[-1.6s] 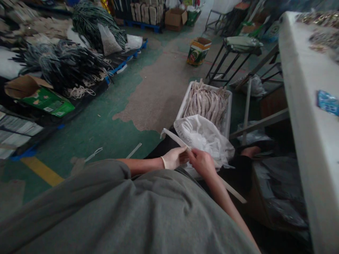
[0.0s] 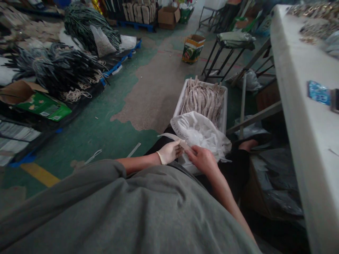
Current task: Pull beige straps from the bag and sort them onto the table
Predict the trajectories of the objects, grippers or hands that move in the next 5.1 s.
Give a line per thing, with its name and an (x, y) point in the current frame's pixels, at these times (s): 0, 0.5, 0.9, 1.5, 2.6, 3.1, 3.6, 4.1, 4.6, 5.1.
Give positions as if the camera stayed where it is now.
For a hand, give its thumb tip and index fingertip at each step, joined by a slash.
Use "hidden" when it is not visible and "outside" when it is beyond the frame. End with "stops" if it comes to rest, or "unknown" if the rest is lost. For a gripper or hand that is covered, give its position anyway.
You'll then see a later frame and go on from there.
beige strap in plastic sleeve: (188, 148) (193, 148) (192, 146) (185, 165) (234, 175) (220, 166) (235, 114) hidden hidden hidden
white plastic bag of sleeves: (202, 135) (202, 135) (202, 135) (202, 135) (202, 135) (202, 135) (202, 135) (210, 143) (220, 146) (220, 146)
left hand: (180, 140)/(184, 142) (178, 136)/(182, 137) (188, 143)/(190, 146) (159, 118)/(164, 116) (233, 184)/(226, 190) (211, 126)/(207, 131) (238, 70)/(233, 67) (190, 134)/(188, 133) (215, 135)/(214, 136) (258, 114)/(252, 115)
right hand: (188, 149)/(191, 156) (195, 159)/(194, 151) (196, 151)/(192, 148) (251, 186)/(242, 191) (276, 166)/(265, 164) (280, 207)/(275, 205) (260, 143)/(257, 143) (222, 156)/(218, 154) (201, 144)/(204, 139) (200, 145)/(198, 147)

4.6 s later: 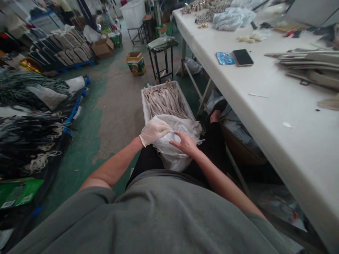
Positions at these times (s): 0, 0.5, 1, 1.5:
clear plastic sleeve: (173, 133) (168, 132) (176, 138) (179, 138)
left hand: (170, 131)/(171, 131) (175, 103)/(177, 104) (176, 136)/(173, 143) (180, 146)/(179, 148)
right hand: (171, 142)/(172, 136) (162, 146)/(164, 148) (173, 136)/(174, 139) (181, 132)/(183, 134)

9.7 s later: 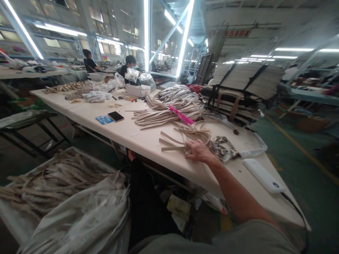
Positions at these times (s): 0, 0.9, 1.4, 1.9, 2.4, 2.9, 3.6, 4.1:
bunch of beige straps: (190, 145) (212, 114) (204, 139) (190, 182) outside outside outside outside
right hand: (188, 155)/(185, 142) (214, 105)/(204, 109) unknown

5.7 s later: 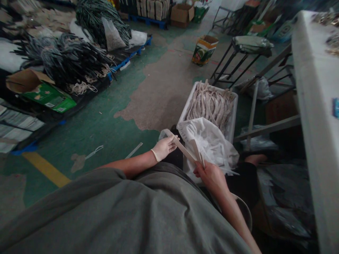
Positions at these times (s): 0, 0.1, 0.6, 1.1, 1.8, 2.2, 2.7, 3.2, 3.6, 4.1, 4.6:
white plastic bag of sleeves: (209, 145) (209, 145) (209, 145) (209, 145) (209, 145) (209, 145) (209, 145) (209, 145) (209, 145) (209, 145) (211, 153)
bunch of beige straps: (200, 159) (194, 155) (197, 154) (211, 156) (250, 194) (268, 188) (257, 163) outside (277, 247) (244, 152) (289, 227)
beige strap: (186, 152) (187, 152) (190, 151) (197, 158) (196, 163) (189, 185) (202, 189) (213, 195) (234, 179) (227, 132) hidden
clear plastic sleeve: (165, 133) (166, 132) (174, 137) (180, 138) (188, 154) (185, 181) (196, 186) (204, 192) (227, 169) (225, 129) hidden
left hand: (176, 138)/(179, 140) (183, 144)/(186, 148) (186, 143)/(190, 146) (190, 145)/(195, 149) (164, 127)/(172, 129) (182, 123)/(187, 122) (229, 170)/(226, 174) (219, 168)/(214, 175) (219, 123)/(212, 129) (223, 114)/(221, 116) (200, 144)/(199, 144)
right hand: (193, 159)/(193, 170) (193, 158)/(192, 168) (195, 157)/(193, 165) (205, 154)/(199, 158) (222, 183)/(219, 184) (249, 180)/(239, 180) (244, 158)/(233, 153) (316, 202)/(303, 191) (261, 232)/(252, 228) (239, 144)/(239, 146) (280, 215)/(266, 211)

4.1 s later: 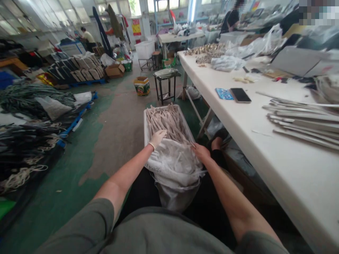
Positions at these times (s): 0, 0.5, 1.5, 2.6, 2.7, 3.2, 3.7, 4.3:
white plastic bag of sleeves: (176, 171) (174, 167) (173, 172) (170, 166) stops
bunch of beige straps: (197, 148) (256, 195) (211, 190) (184, 179) (184, 178) (177, 182) (176, 180) (189, 196)
clear plastic sleeve: hidden hidden hidden (169, 191) (170, 190) (165, 192) (164, 198) (106, 133)
left hand: (165, 129)/(167, 130) (166, 162)/(167, 162) (153, 158)/(153, 148) (165, 195)/(161, 192) (167, 193)/(160, 196) (166, 192)/(161, 198) (165, 203)/(163, 204) (28, 86)/(34, 83)
right hand: (191, 144)/(192, 146) (244, 189)/(239, 191) (204, 189)/(199, 191) (174, 182)/(175, 184) (174, 180)/(175, 182) (169, 186)/(171, 192) (167, 187)/(169, 188) (187, 184)/(179, 192)

